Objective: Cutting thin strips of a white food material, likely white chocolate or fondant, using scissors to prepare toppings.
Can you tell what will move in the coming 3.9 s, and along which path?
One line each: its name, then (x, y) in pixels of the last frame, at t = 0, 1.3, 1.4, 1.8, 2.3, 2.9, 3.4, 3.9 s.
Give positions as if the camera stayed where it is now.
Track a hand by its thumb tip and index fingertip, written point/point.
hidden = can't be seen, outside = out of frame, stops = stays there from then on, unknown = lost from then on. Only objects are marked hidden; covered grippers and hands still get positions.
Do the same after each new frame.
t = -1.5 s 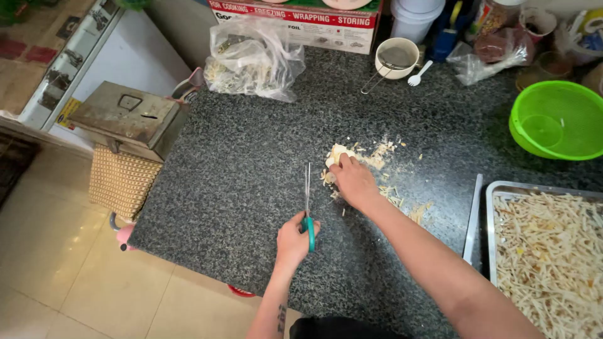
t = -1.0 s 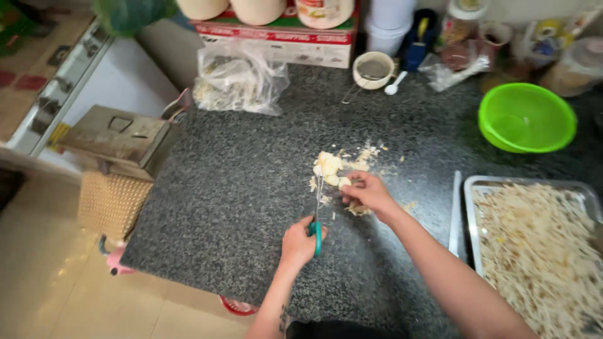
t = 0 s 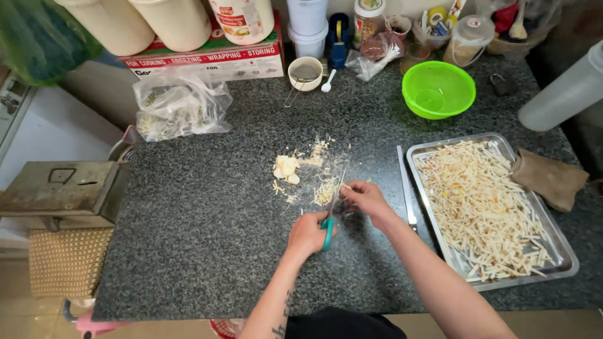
teal-handled scissors: (331, 213) (318, 215) (318, 216) (318, 221) stops
round white food slice: (346, 187) (340, 192) stops
left hand: (339, 228)/(334, 219) (322, 233)/(320, 228) (319, 235)/(318, 226) (321, 239)/(320, 227) stops
right hand: (339, 188)/(341, 191) (335, 193)/(338, 195) (334, 195)/(337, 196) stops

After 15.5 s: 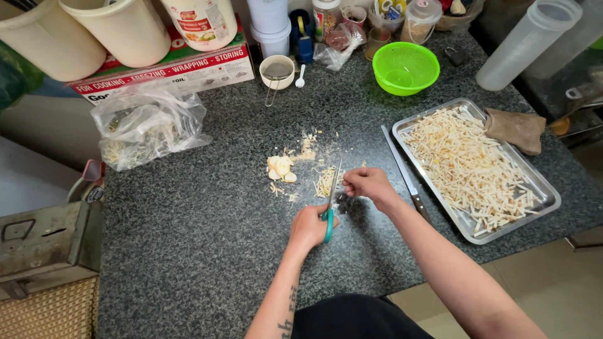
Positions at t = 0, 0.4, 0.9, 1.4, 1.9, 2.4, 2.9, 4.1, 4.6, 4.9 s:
teal-handled scissors: (330, 205) (332, 205) (332, 206) (334, 205) (333, 205) (332, 207) (330, 211) (228, 198) (230, 197) (278, 187)
round white food slice: (289, 177) (289, 177) (289, 177) (289, 177) (289, 177) (289, 177) (289, 177) (280, 172) (302, 164) (332, 161)
left hand: (338, 221)/(334, 208) (340, 223)/(335, 208) (339, 221)/(335, 208) (343, 221)/(338, 210) (342, 221)/(339, 212) (340, 223)/(337, 210) (338, 226)/(334, 217) (235, 209)/(213, 196) (238, 207)/(216, 197) (294, 196)/(283, 190)
right hand: (344, 176)/(344, 177) (344, 177)/(342, 178) (342, 178)/(343, 179) (344, 176)/(344, 178) (344, 179)/(343, 179) (344, 179)/(343, 179) (346, 177)/(346, 184) (290, 185)/(297, 176) (306, 170)/(310, 169) (330, 166)/(333, 164)

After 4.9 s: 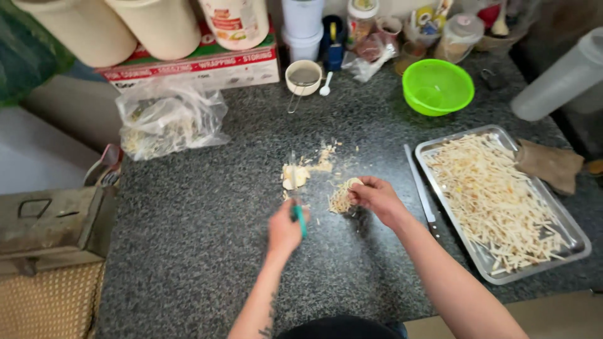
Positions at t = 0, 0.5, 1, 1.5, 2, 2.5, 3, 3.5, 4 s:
teal-handled scissors: (295, 201) (348, 216) (344, 217) (344, 224) (347, 225) stops
round white food slice: (354, 184) (367, 182) (358, 189) (360, 196) stops
left hand: (310, 212)/(300, 204) (358, 230)/(350, 216) (355, 232)/(348, 222) (353, 239)/(347, 230) (356, 240)/(347, 224) (361, 240)/(354, 226) (357, 243)/(351, 231) stops
right hand: (351, 185)/(353, 183) (361, 183)/(361, 184) (353, 190)/(352, 193) (355, 197)/(356, 198) (362, 193)/(364, 193) (359, 197)/(360, 199) (358, 200)/(359, 203) (364, 192)/(363, 193) (359, 196)/(359, 197)

